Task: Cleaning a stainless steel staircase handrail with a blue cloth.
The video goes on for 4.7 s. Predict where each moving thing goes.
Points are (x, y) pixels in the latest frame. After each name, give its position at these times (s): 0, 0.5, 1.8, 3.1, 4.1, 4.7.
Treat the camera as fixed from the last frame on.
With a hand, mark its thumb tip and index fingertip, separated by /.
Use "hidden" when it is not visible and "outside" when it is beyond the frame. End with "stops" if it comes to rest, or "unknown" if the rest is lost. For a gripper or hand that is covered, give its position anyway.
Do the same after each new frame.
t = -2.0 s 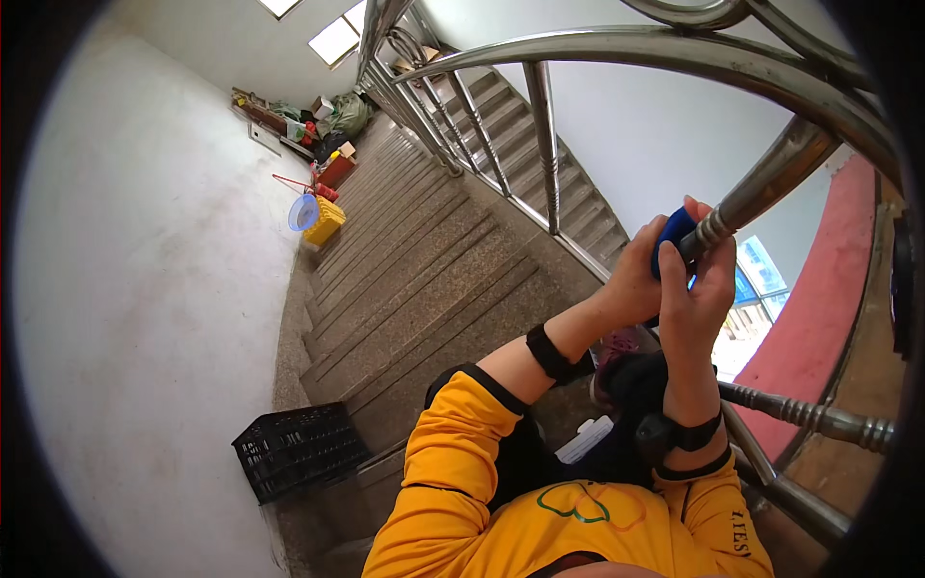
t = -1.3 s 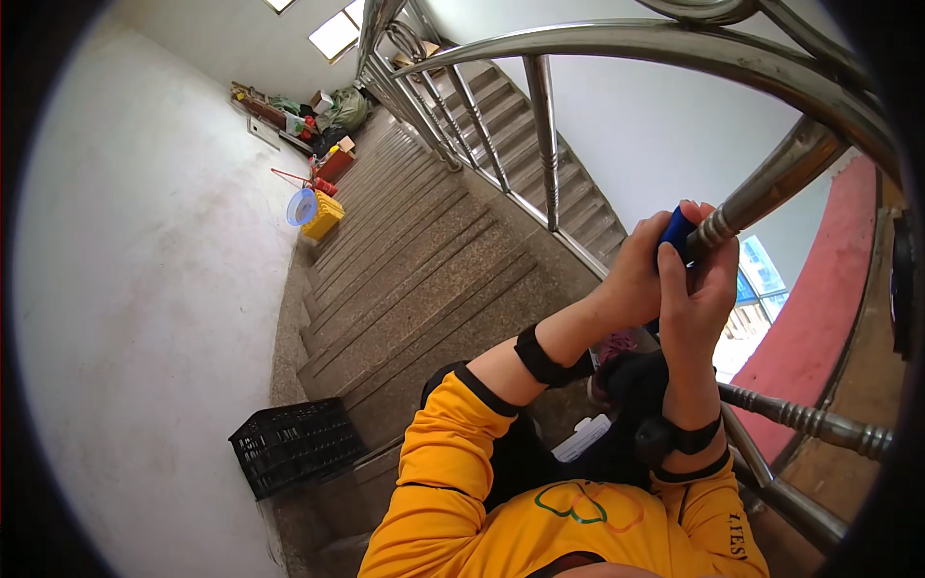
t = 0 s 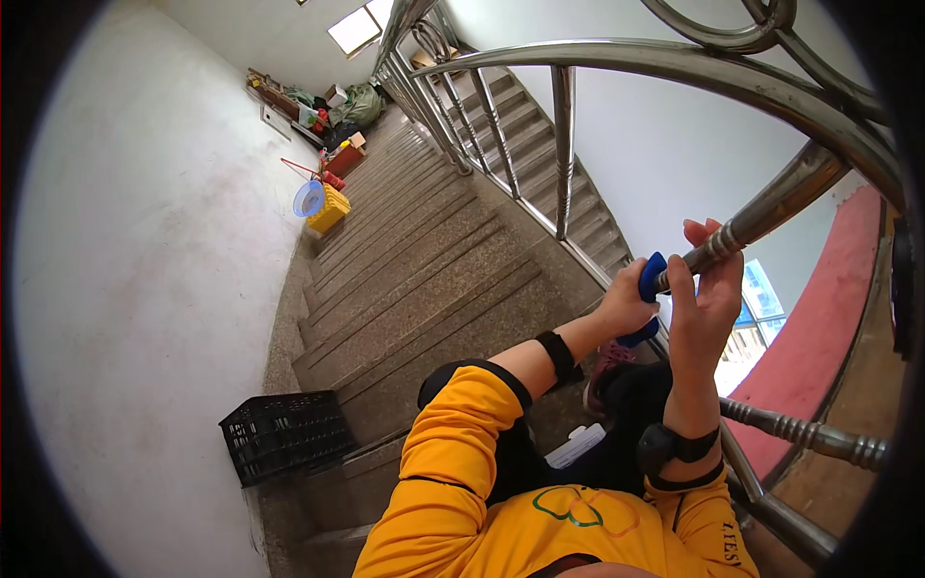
blue cloth: (650, 277) (676, 252) (657, 272) (602, 273) (622, 286) (651, 271)
left hand: (657, 304)/(655, 276) (694, 285)/(689, 250) (667, 295)/(663, 272) (589, 260)/(616, 216) (593, 234)/(609, 223) (628, 256)/(621, 243)
right hand: (677, 262)/(710, 223) (676, 262)/(712, 224) (679, 262)/(712, 226) (646, 279)/(649, 256) (646, 276)/(650, 257) (663, 270)/(677, 260)

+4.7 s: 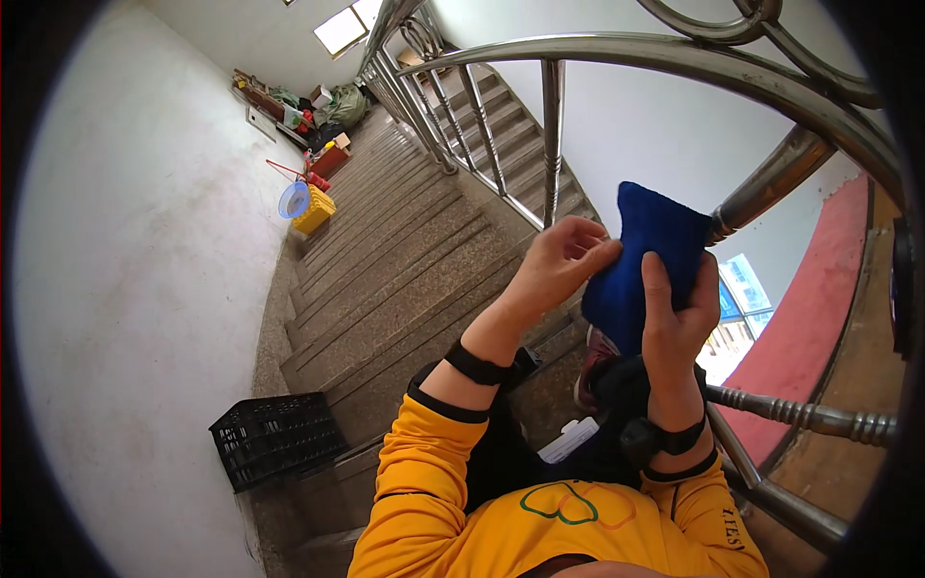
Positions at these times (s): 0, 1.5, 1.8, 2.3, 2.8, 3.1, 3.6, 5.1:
blue cloth: (640, 260) (583, 243) (659, 202) (725, 244) (661, 258) (676, 262) (684, 256) (637, 285)
left hand: (617, 247)/(610, 235) (572, 217)/(601, 198) (691, 193)/(695, 133) (717, 210)/(725, 170) (676, 215)/(703, 235) (678, 218)/(699, 236) (696, 275)/(696, 214) (645, 308)/(643, 274)
right hand: (653, 258)/(666, 248) (710, 260)/(703, 250) (716, 267)/(720, 249) (700, 280)/(728, 253) (707, 269)/(733, 247) (719, 266)/(744, 241) (724, 272)/(747, 238) (675, 249)/(698, 221)

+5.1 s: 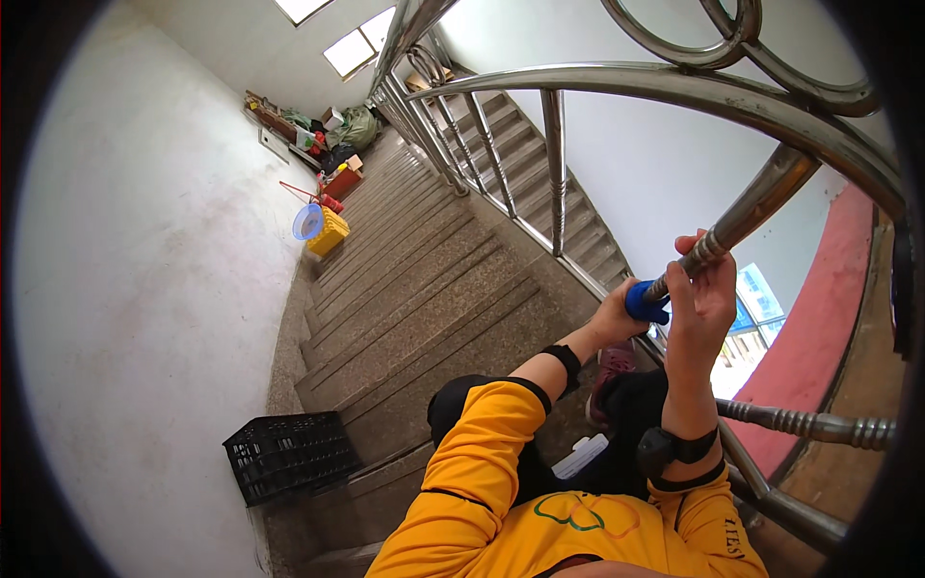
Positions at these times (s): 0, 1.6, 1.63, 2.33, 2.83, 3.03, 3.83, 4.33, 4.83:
blue cloth: (645, 302) (650, 293) (649, 295) (639, 303) (669, 265) (650, 290) (642, 296) (655, 284) (635, 307)
left hand: (653, 324)/(650, 291) (667, 313)/(657, 284) (664, 314)/(655, 285) (652, 323)/(642, 297) (689, 296)/(678, 267) (670, 311)/(661, 284) (654, 318)/(647, 286) (674, 311)/(667, 280) (643, 326)/(635, 296)

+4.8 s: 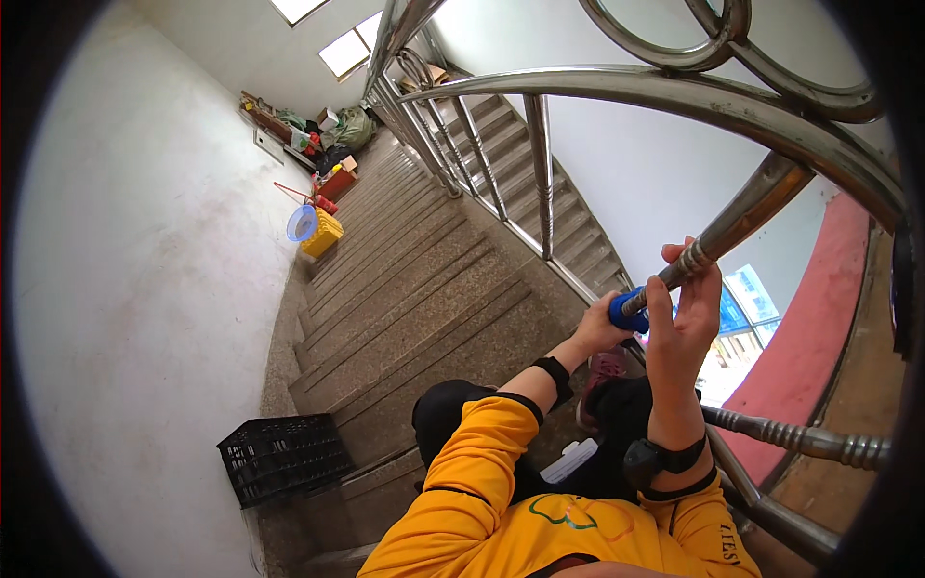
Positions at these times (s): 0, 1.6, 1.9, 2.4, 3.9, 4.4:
blue cloth: (624, 312) (665, 274) (660, 274) (626, 315) (592, 311) (598, 312)
left hand: (633, 331)/(625, 301) (674, 312)/(667, 276) (674, 308)/(669, 268) (631, 337)/(629, 304) (587, 289)/(596, 295) (586, 291)/(603, 291)

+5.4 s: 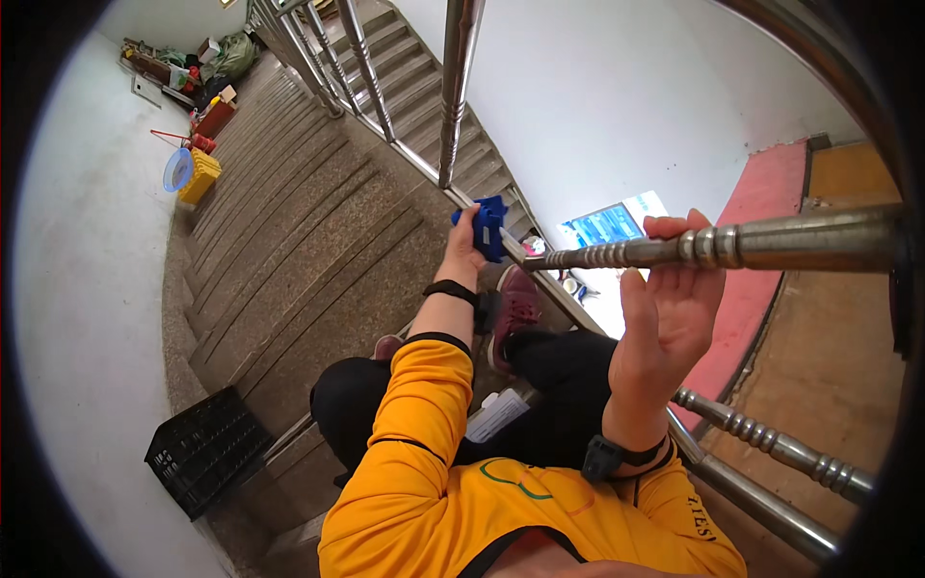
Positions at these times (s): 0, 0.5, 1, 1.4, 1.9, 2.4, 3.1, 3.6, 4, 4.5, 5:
blue cloth: (487, 228) (511, 256) (472, 133) outside hidden hidden hidden hidden hidden outside outside
left hand: (477, 203)/(490, 209) (521, 239)/(517, 249) (523, 154)/(516, 140) unknown
right hand: (628, 276)/(694, 214) (622, 258)/(692, 211) (623, 252)/(669, 207) (610, 242)/(665, 202) (604, 252)/(666, 200) (606, 247)/(670, 198) (618, 246)/(671, 200) (608, 238)/(660, 198) (608, 242)/(661, 203) (608, 232)/(660, 197) (606, 383)/(604, 373)

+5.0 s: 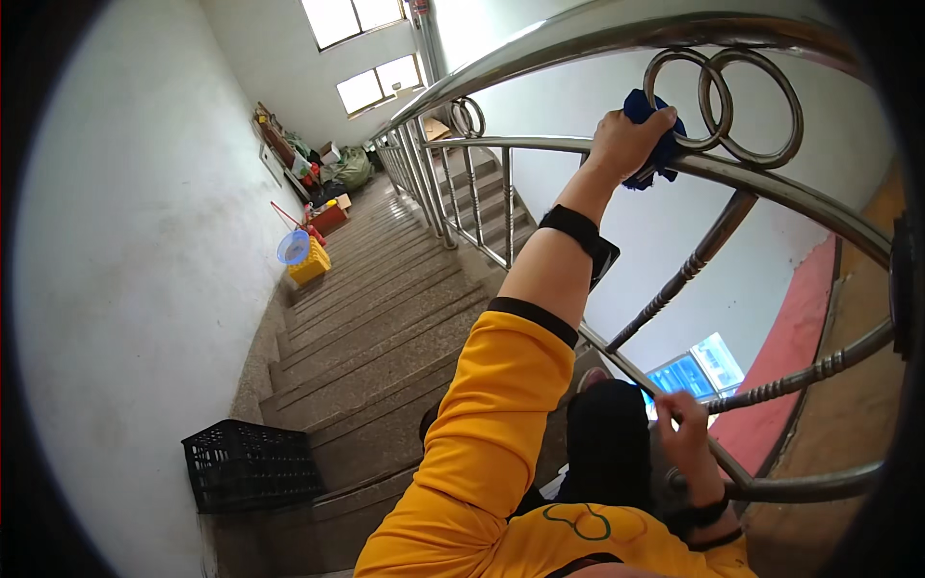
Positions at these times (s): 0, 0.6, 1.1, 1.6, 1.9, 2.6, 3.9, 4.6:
blue cloth: (655, 136) (660, 137) (650, 157) (640, 139) (594, 127) (555, 146) (555, 161) (557, 156)
left hand: (669, 115)/(653, 136) (678, 121)/(660, 137) (666, 102)/(657, 132) (659, 111)/(641, 130) (603, 114)/(594, 121) (570, 126)/(564, 140) (549, 168)/(556, 174) (549, 141)/(554, 153)
right hand: (663, 404)/(662, 396) (633, 503)/(632, 499) (634, 497)/(632, 495) (627, 493)/(616, 499) (632, 499)/(624, 499) (638, 495)/(630, 503) (559, 435)/(559, 434) (576, 440)/(577, 441)

